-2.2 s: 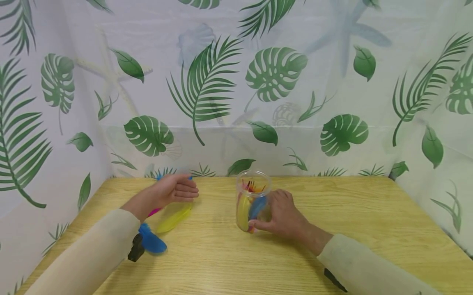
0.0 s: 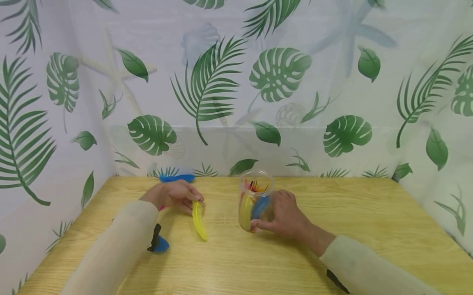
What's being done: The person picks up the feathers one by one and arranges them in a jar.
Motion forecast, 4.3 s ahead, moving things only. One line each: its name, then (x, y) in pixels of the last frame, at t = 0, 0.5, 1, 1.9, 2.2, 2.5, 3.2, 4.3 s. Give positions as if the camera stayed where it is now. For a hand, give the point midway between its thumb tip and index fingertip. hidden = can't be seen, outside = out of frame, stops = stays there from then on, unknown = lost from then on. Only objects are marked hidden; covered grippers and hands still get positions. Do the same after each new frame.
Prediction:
yellow feather: (198, 221) (202, 211) (211, 195) (234, 166) (248, 179) (253, 186) (259, 195) (261, 208)
left hand: (211, 195) (214, 190) (220, 174) (233, 143) (251, 152) (259, 159) (265, 167) (243, 156)

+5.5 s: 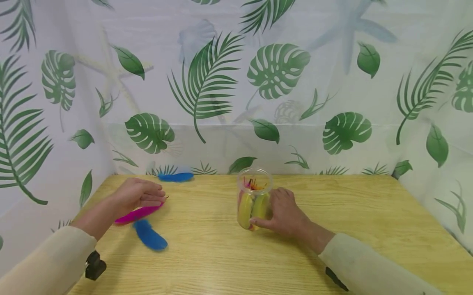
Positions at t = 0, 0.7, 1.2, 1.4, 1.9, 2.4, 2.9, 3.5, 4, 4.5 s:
magenta feather: (139, 214) (141, 212) (139, 209) (138, 206) (145, 203) (148, 203) (145, 207) (150, 202) (160, 201) (164, 192)
blue feather: (150, 236) (154, 228) (150, 222) (144, 217) (139, 216) stops
left hand: (175, 183) (140, 210) (135, 207) (135, 201) (146, 190) (158, 191) (161, 192) (161, 191) (171, 185) (176, 179)

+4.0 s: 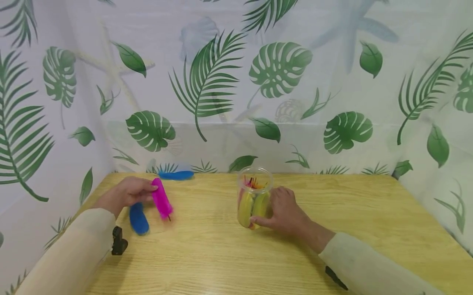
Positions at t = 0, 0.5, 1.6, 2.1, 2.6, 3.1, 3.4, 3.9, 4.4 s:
magenta feather: (162, 199) (166, 190) (197, 179) (212, 169) (223, 158) (231, 152) (240, 159) (249, 175) (250, 182)
left hand: (172, 183) (176, 177) (203, 162) (216, 154) (224, 143) (230, 138) (240, 139) (254, 155) (256, 159)

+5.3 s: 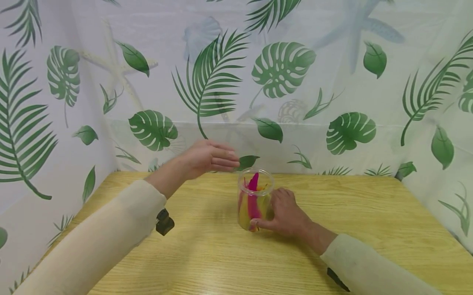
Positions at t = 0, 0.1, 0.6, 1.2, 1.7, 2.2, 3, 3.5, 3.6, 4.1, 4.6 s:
left hand: (243, 153) (239, 152) (213, 158) (186, 169) (174, 182) (162, 191) (144, 198) (156, 196) (158, 197) (157, 202) (155, 202)

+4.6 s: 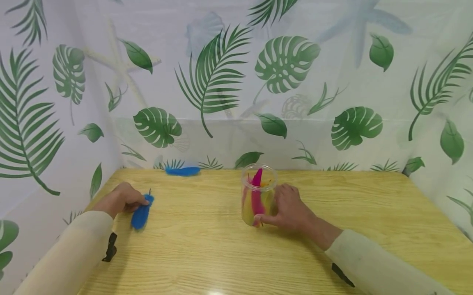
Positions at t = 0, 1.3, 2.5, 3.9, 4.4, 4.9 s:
blue feather: (142, 211) (157, 189) (181, 185) (195, 183) (198, 182) (202, 181)
left hand: (160, 198) (168, 178) (193, 171) (207, 174) (210, 173) (214, 172)

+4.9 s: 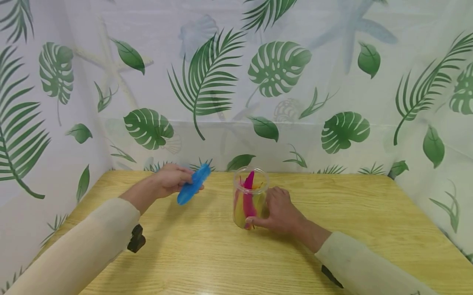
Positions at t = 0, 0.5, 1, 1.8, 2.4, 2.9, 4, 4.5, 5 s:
blue feather: (194, 184) (203, 181) (209, 172) (220, 156) (228, 150) (237, 148) (241, 155) (244, 170) (246, 180)
left hand: (206, 175) (215, 173) (218, 171) (228, 160) (237, 158) (246, 157) (252, 154) stops

